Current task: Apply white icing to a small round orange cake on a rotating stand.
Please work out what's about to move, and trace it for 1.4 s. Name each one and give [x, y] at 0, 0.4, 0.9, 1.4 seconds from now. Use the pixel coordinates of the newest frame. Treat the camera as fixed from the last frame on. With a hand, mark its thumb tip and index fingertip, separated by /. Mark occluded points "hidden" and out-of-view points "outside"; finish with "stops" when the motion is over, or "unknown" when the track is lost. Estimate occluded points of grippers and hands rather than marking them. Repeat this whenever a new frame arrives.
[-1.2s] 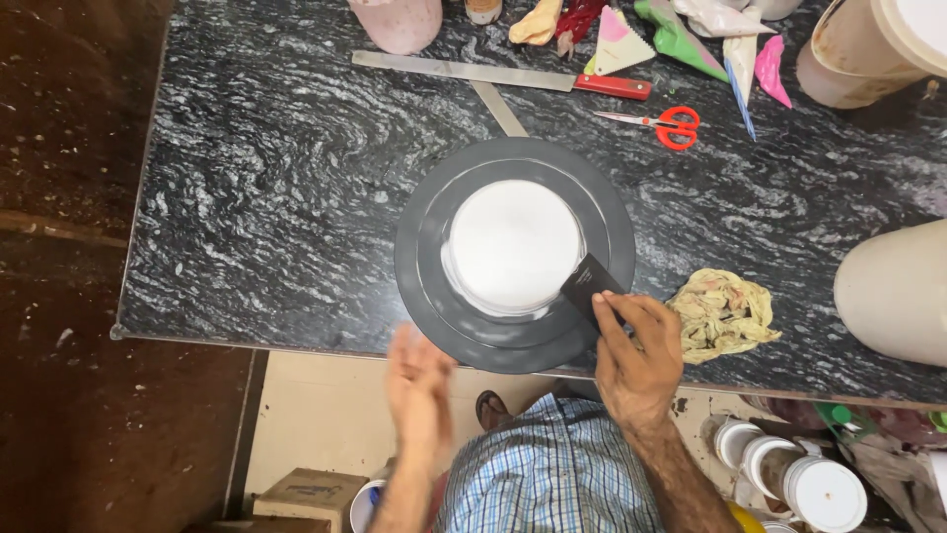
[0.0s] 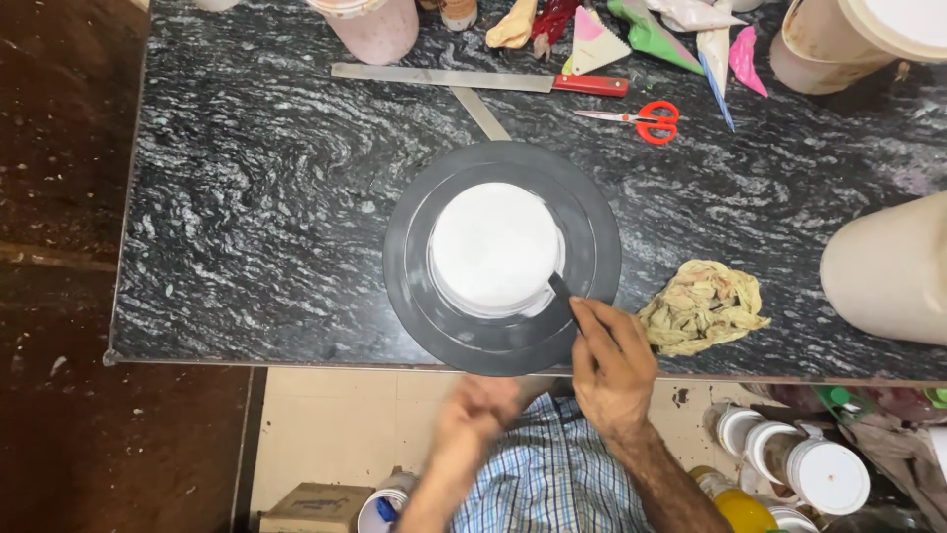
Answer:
black plastic icing scraper: [562, 292] [584, 345] [679, 277] [750, 227]
left hand: [499, 438]/[503, 375] [455, 397]/[446, 358] [546, 420]/[554, 383] [710, 330]/[709, 298]
right hand: [587, 332]/[578, 302] [630, 357]/[627, 329] outside [810, 291]/[788, 291]

